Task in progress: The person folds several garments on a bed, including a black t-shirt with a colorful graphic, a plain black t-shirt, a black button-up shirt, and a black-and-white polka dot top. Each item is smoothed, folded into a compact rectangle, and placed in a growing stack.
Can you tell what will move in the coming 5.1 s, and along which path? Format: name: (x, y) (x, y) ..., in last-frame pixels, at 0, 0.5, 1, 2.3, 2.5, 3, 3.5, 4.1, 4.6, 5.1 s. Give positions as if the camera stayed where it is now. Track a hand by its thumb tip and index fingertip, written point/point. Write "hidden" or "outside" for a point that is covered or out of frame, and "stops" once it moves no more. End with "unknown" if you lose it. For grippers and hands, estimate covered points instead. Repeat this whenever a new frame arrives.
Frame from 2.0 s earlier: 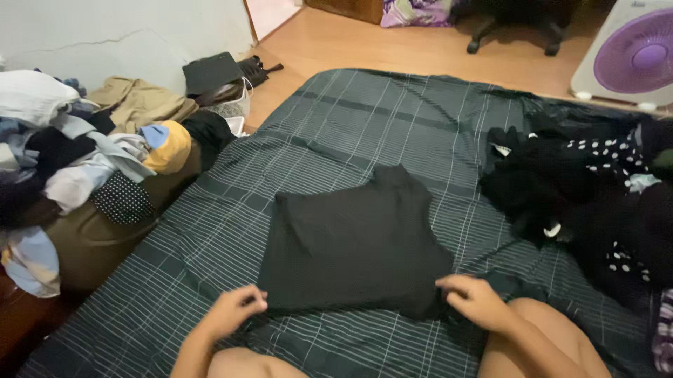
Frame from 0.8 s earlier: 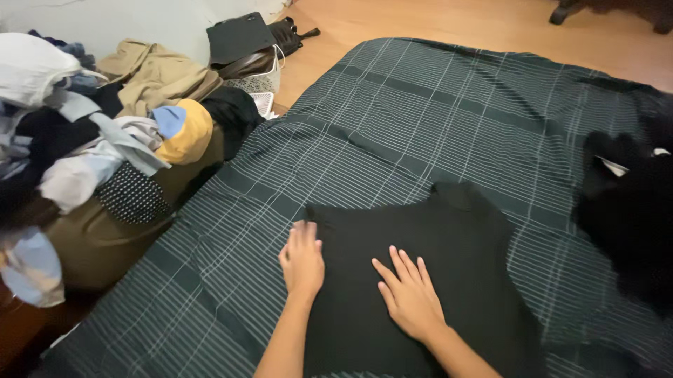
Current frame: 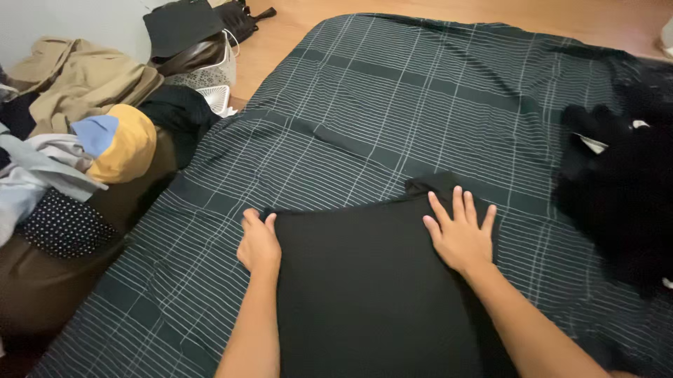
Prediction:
plain black t-shirt: (379, 292) (385, 294) (389, 302) (392, 316) (385, 314) (381, 271) (390, 277) (391, 303) stops
left hand: (272, 213)/(252, 213) (326, 280)/(309, 253) (280, 336)/(259, 329) outside outside (269, 303)/(266, 301) (271, 310)/(265, 311) (283, 348)/(270, 332) (473, 342)/(459, 332) (400, 339)/(385, 317)
right hand: (428, 220)/(435, 192) (422, 273)/(427, 240) (517, 329)/(529, 329) outside outside (504, 272)/(506, 274) (513, 293)/(519, 292) (518, 352)/(497, 328) (517, 343)/(505, 324) (483, 349)/(476, 320)

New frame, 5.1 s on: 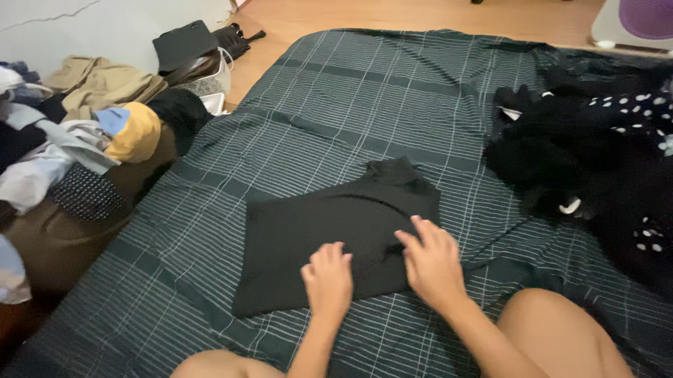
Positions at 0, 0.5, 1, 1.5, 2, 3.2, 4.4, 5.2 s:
plain black t-shirt: (342, 237) (342, 237) (342, 237) (343, 238) (339, 256) (342, 260) (363, 248) (403, 242)
left hand: (349, 259)/(339, 245) (273, 251)/(249, 245) (269, 211)/(257, 195) (261, 210)/(255, 203) (246, 248)/(240, 238) (251, 251)/(238, 251) (314, 217)/(320, 205) (388, 232)/(376, 210)
right hand: (407, 255)/(401, 234) (391, 254)/(394, 222) (392, 184)/(400, 161) (407, 159)/(410, 158) (447, 230)/(429, 213) (386, 248)/(378, 223) (349, 213)/(328, 221) (457, 217)/(452, 204)

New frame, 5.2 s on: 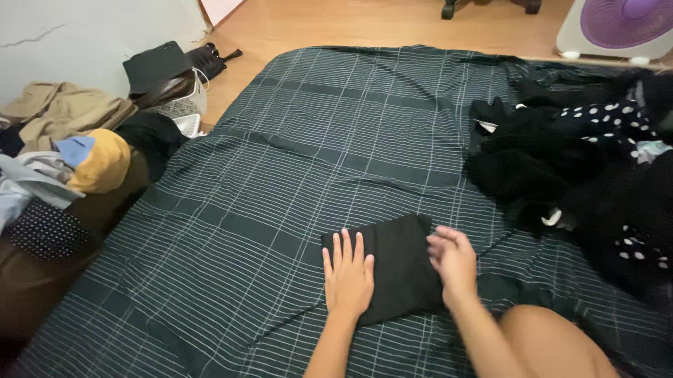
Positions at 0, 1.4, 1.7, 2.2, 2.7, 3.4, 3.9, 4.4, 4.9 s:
plain black t-shirt: (387, 268) (378, 277) (433, 254) outside outside outside outside hidden hidden
black buttoned camisole: hidden (666, 206) (666, 206) (666, 206) (666, 206) (666, 206) (649, 150) (353, 244) (339, 315)
left hand: (371, 258)/(357, 234) (353, 283)/(338, 273) (435, 289)/(433, 257) outside (643, 306)/(650, 301) (578, 282)/(582, 279) (527, 217)/(514, 192) (242, 237)/(253, 201) (294, 291)/(276, 283)
right hand: (441, 238)/(434, 224) (409, 283)/(400, 267) (445, 261)/(415, 264) outside outside outside outside (474, 203)/(467, 196) (334, 297)/(341, 267)

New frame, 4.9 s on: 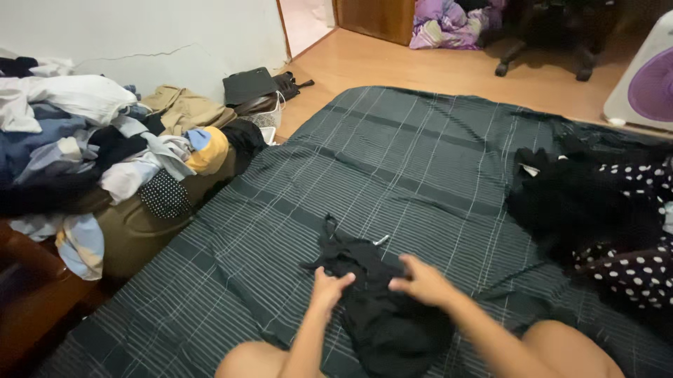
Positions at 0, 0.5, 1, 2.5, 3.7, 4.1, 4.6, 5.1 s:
black buttoned camisole: (387, 307) (396, 286) (413, 275) (393, 286) (367, 239) (378, 264) (365, 266) (370, 266)
left hand: (351, 277)/(335, 270) (386, 255)/(389, 231) (351, 220)/(332, 182) (340, 205)/(365, 213) (366, 250)/(311, 236) (311, 233)/(350, 228) (320, 214)/(337, 218) (321, 211)/(317, 220)
right hand: (392, 283)/(398, 262) (406, 245)/(404, 227) (459, 195)/(422, 197) (429, 240)/(418, 240) (417, 212)/(389, 214) (442, 207)/(433, 196) (419, 229)/(423, 212) (405, 277)/(410, 260)

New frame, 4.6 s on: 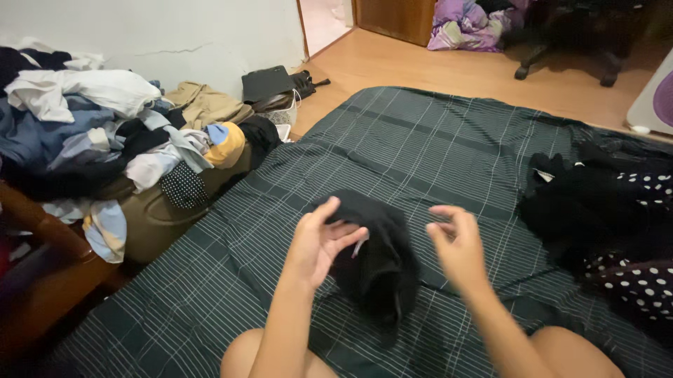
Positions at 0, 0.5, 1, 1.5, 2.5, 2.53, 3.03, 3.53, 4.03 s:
black buttoned camisole: (373, 257) (379, 260) (362, 224) (440, 270) (397, 251) (395, 250) (383, 250) (364, 246) (403, 226)
left hand: (332, 205)/(348, 209) (334, 203)/(330, 212) (283, 178)/(262, 166) (316, 226)/(287, 220) (325, 191)/(328, 189) (324, 187)/(327, 187) (330, 172)/(337, 170) (297, 214)/(312, 176) (265, 157)/(297, 167)
right hand: (429, 224)/(433, 209) (413, 272)/(418, 256) (484, 186)/(490, 165) (609, 45)/(565, 54) (551, 154)/(538, 106) (550, 155)/(535, 108) (520, 176)/(491, 135) (453, 185)/(455, 190) (462, 236)/(444, 204)

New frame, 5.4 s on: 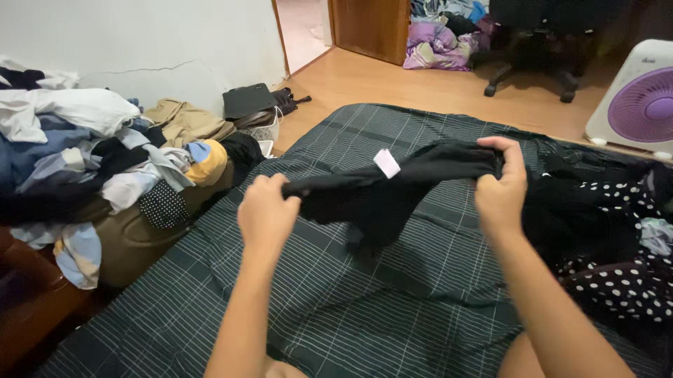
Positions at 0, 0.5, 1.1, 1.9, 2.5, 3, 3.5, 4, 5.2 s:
black buttoned camisole: (379, 200) (398, 274) (380, 288) (374, 274) (332, 225) (366, 271) (366, 267) (373, 258) (352, 322)
left hand: (298, 198)/(285, 192) (283, 181)/(287, 176) (336, 297)/(322, 293) (417, 344)/(417, 333) (220, 218)/(221, 202) (282, 271)/(269, 271) (281, 271)/(273, 257) (295, 267)/(277, 263) (268, 305)/(255, 302)
right hand: (474, 178)/(472, 147) (464, 157)/(454, 143) (418, 306)/(431, 296) (404, 233)/(397, 217) (519, 147)/(519, 147) (443, 258)/(448, 255) (428, 282)/(448, 290) (455, 233)/(456, 237) (443, 326)/(458, 311)

